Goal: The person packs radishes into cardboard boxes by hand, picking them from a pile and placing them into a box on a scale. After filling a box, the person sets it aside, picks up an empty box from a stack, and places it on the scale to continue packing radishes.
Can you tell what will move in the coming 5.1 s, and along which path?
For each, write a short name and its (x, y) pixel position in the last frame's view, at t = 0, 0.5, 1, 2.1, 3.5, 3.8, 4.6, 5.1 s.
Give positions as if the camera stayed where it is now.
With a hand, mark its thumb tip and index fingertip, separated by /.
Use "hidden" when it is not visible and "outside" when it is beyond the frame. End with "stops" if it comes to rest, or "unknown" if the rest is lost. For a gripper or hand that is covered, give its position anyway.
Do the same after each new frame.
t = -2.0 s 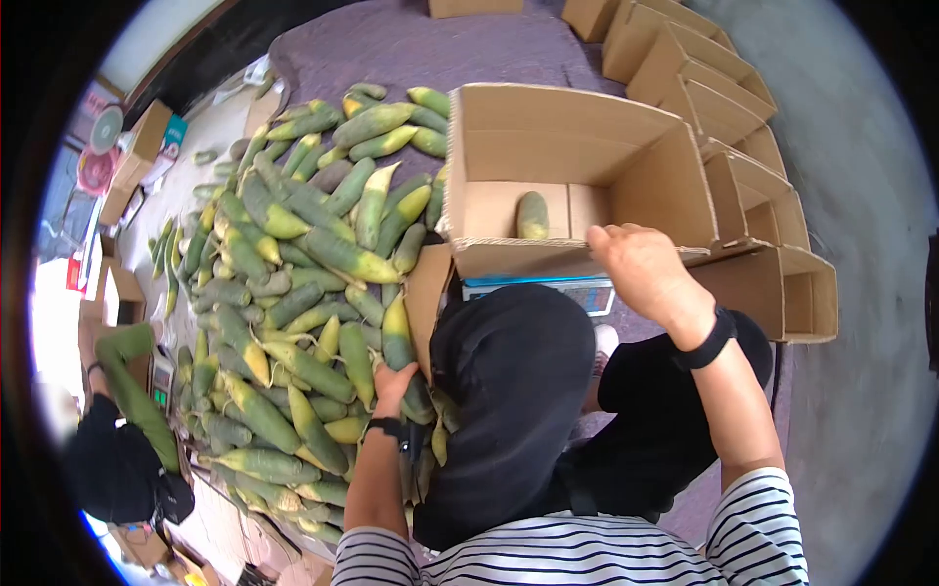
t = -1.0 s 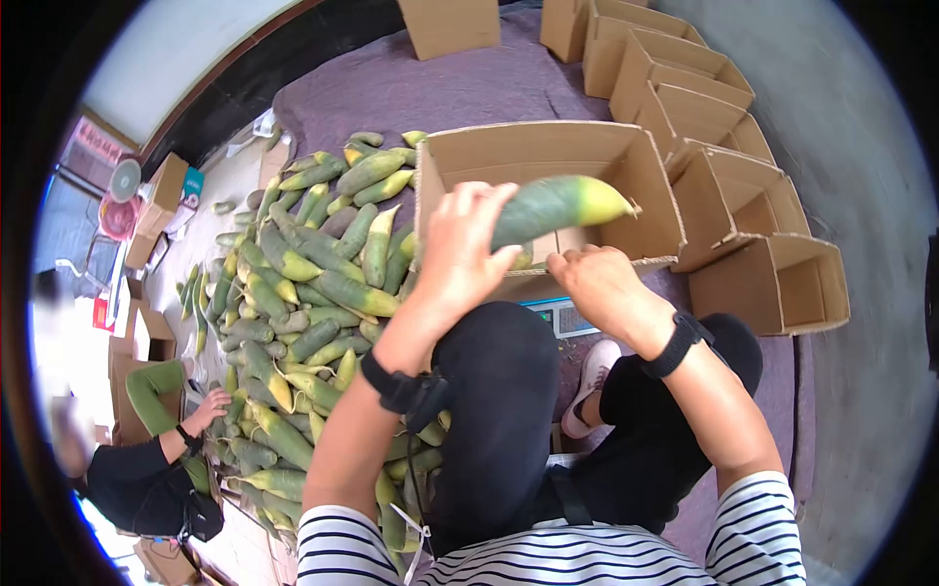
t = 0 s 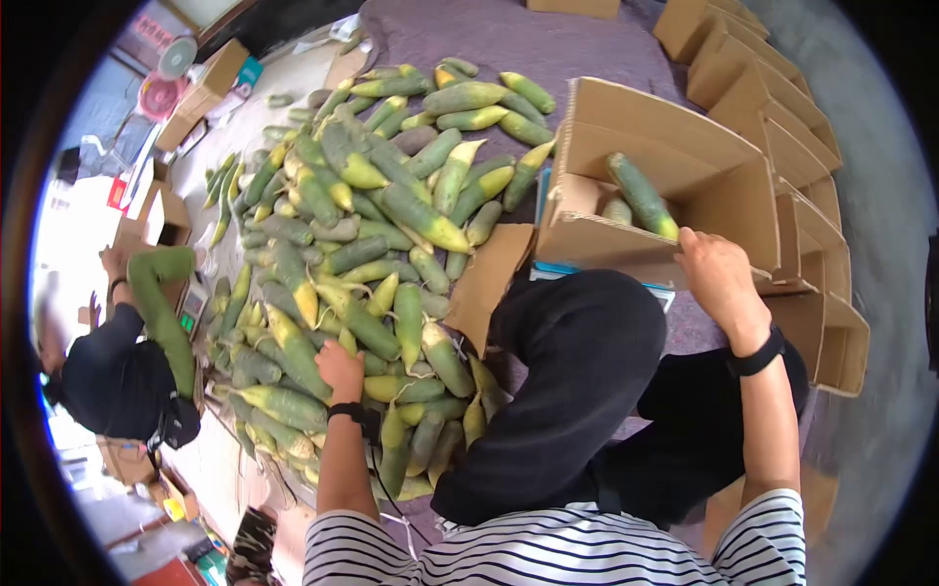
green radish: (345, 359) (378, 340) (670, 219) hidden hidden hidden hidden hidden
green radish: (298, 353) (298, 353) (298, 353) (308, 352) (610, 199) stops
green radish with yellow tip: (295, 281) (295, 281) (295, 281) (295, 281) (295, 281) (295, 278) (386, 206) (667, 195)
left hand: (360, 358)/(335, 351) (370, 357)/(341, 334) (512, 208)/(506, 199) (333, 357)/(317, 369) (349, 322)/(325, 312) (318, 301)/(297, 305) (359, 281)/(382, 276) (509, 271)/(508, 257)

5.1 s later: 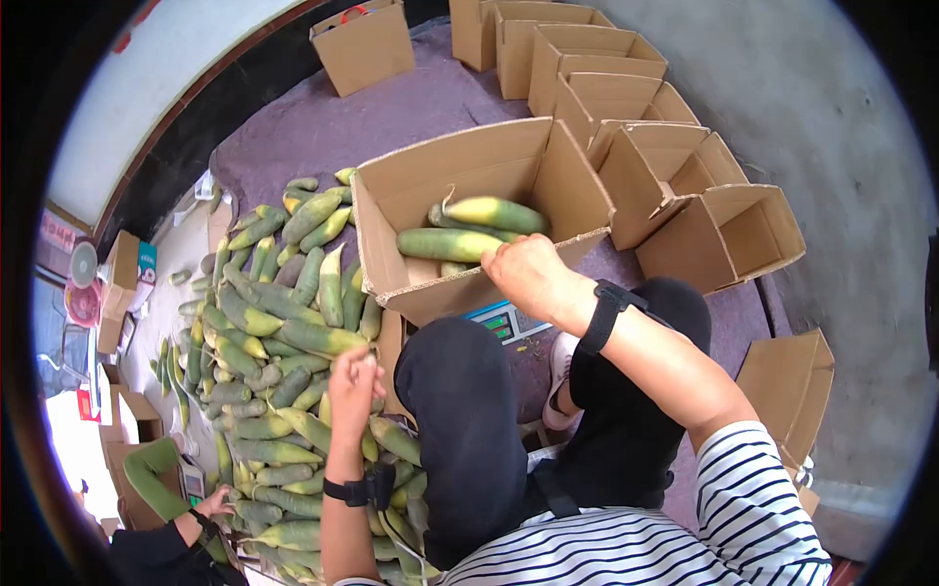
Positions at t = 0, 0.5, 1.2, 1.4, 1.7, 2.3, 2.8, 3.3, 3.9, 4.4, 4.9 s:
curved green radish: (311, 429) (315, 432) (330, 431) (322, 416) (220, 365) (456, 262) stops
light green radish: (355, 426) (355, 426) (355, 426) (355, 426) (355, 426) (355, 426) (355, 426) (352, 418) (324, 361) (465, 218) (465, 218)
left hand: (369, 360)/(367, 348) (345, 451)/(329, 451) (345, 432)/(333, 428) (341, 421)/(321, 409) (289, 341)/(244, 310) (382, 341)/(374, 323) (414, 497)/(402, 491) (372, 437)/(351, 435) (338, 408)/(320, 384) (393, 408)/(377, 389) (437, 505)/(426, 501)

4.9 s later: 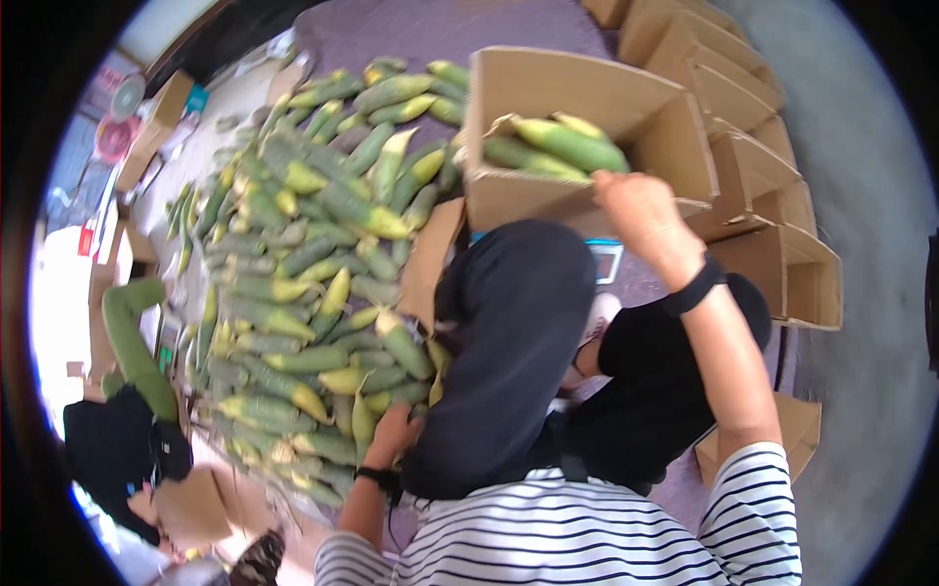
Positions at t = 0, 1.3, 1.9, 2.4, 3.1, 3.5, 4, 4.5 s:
empty cardboard box: (785, 432) (785, 432) (785, 432) (785, 432) (785, 432) (785, 432) (785, 432) (769, 452)
thick green radish: (401, 418) (357, 214) (567, 154) stops
left hand: (419, 422)/(409, 414) (498, 206)/(415, 102) (554, 327)/(544, 230) (480, 330)/(428, 243) (428, 312)/(409, 237) (622, 330)/(618, 245) (580, 184)/(558, 151) (597, 115)/(578, 97)
right hand: (611, 196)/(612, 193) (611, 206)/(610, 190) (616, 203)/(617, 194) (639, 208)/(639, 194) outside (771, 459)/(744, 465) (766, 447)/(781, 447) (767, 475)/(761, 482)

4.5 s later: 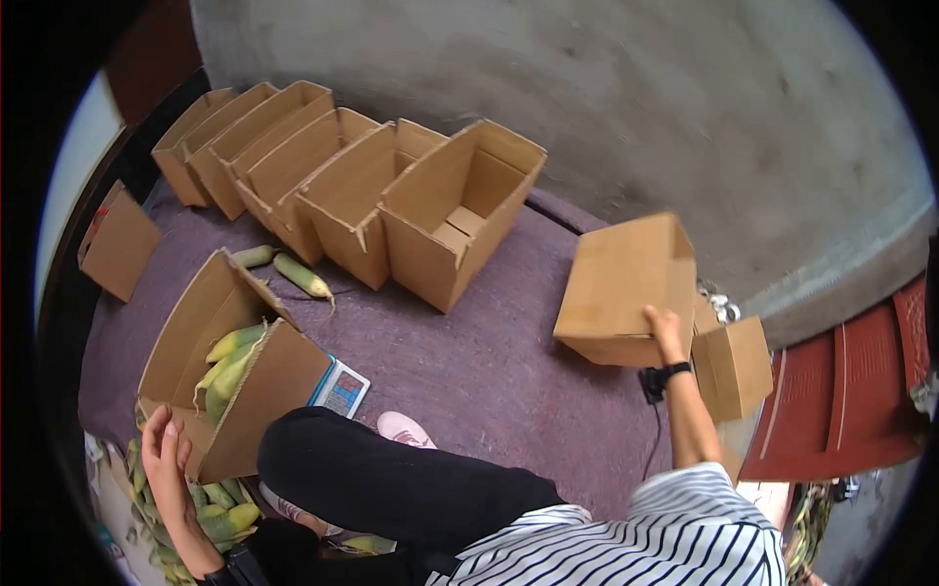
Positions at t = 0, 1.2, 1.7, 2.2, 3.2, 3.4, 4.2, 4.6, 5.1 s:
cardboard box: (232, 366) (232, 366) (227, 372) (233, 368) (648, 463) (603, 456) stops
empty cardboard box: (628, 290) (339, 134) (317, 125) stops
cardboard box with raised flaps: (459, 209) (459, 209) (459, 209) (459, 209) (459, 209) (459, 209) (459, 285) (411, 297) (223, 334)
left hand: (165, 425)/(162, 409) (156, 451)/(143, 441) (184, 454)/(189, 464) (182, 450)/(188, 451) (538, 471)/(520, 464) (356, 448)/(352, 458) (176, 424)/(188, 430) (136, 435)/(148, 435) (106, 476)/(111, 458)
right hand: (646, 309)/(651, 315) (374, 101)/(379, 99) (254, 294)/(278, 279) (278, 303)/(293, 293) (713, 473)/(718, 470) (666, 334)/(663, 327) (479, 349)/(471, 333) (459, 354)/(464, 347) (237, 397)/(232, 386)

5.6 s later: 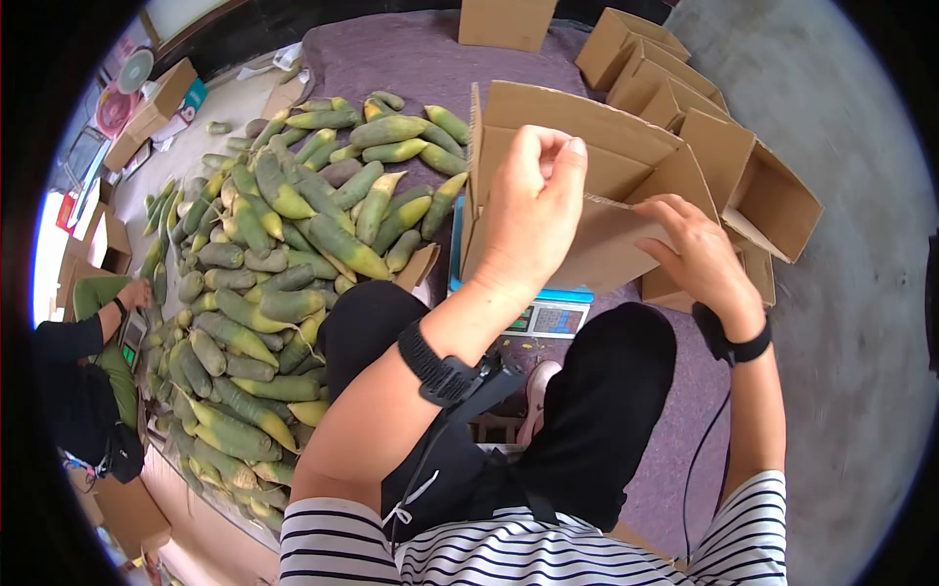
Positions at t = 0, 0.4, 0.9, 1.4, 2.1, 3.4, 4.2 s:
cardboard box with raised flaps: (594, 190) (580, 199) (576, 194) (572, 180) (587, 191) (576, 209) (591, 206)
large green radish with yellow tip: (348, 246) (348, 246) (348, 246) (348, 245) (296, 160) (514, 211) (514, 211)
green radish: hidden hidden hidden hidden hidden (347, 427) (340, 263)
left hand: (577, 147)/(574, 152) (546, 118)/(546, 125) (298, 280)/(296, 283) (356, 238)/(351, 258) (321, 169)/(301, 150) (342, 420)/(329, 406) (354, 308)/(338, 274)
right hand: (647, 240)/(646, 209) (626, 231)/(630, 193) (617, 238)/(619, 206) (614, 239)/(615, 205) (618, 248)/(630, 237) (612, 259)/(626, 249) (610, 253)/(625, 246)

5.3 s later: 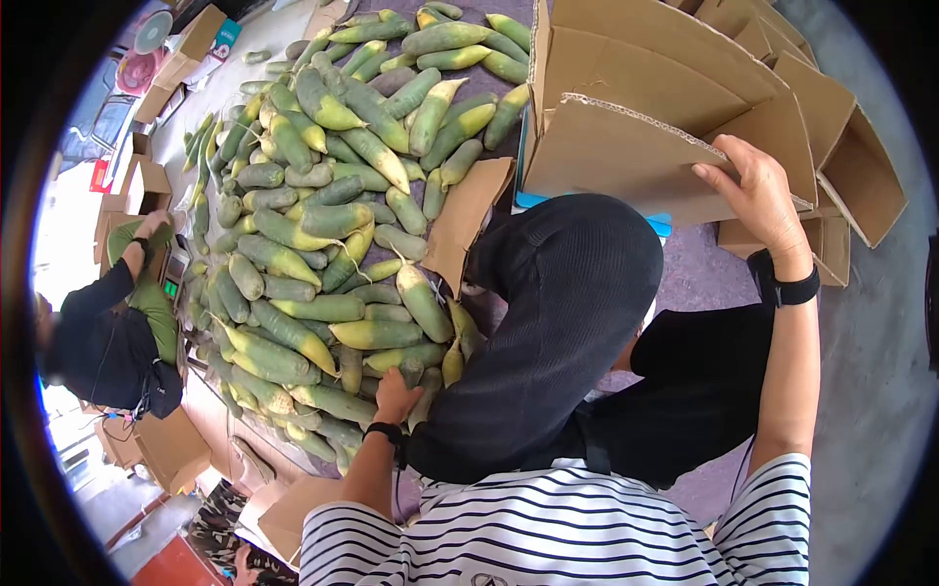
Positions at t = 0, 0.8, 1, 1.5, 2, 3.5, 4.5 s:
cardboard box with raised flaps: (660, 117) (689, 126) (677, 113) (683, 116) stops
long dark green radish: (408, 378) (636, 7) hidden hidden hidden hidden hidden
left hand: (420, 392)/(397, 376) (616, 51)/outside (573, 208)/(512, 130) (577, 353)/(589, 257) (558, 354)/(560, 262) (544, 370)/(537, 284) (445, 327)/(424, 266)
right hand: (703, 168)/(717, 151) (709, 180)/(725, 171) stops

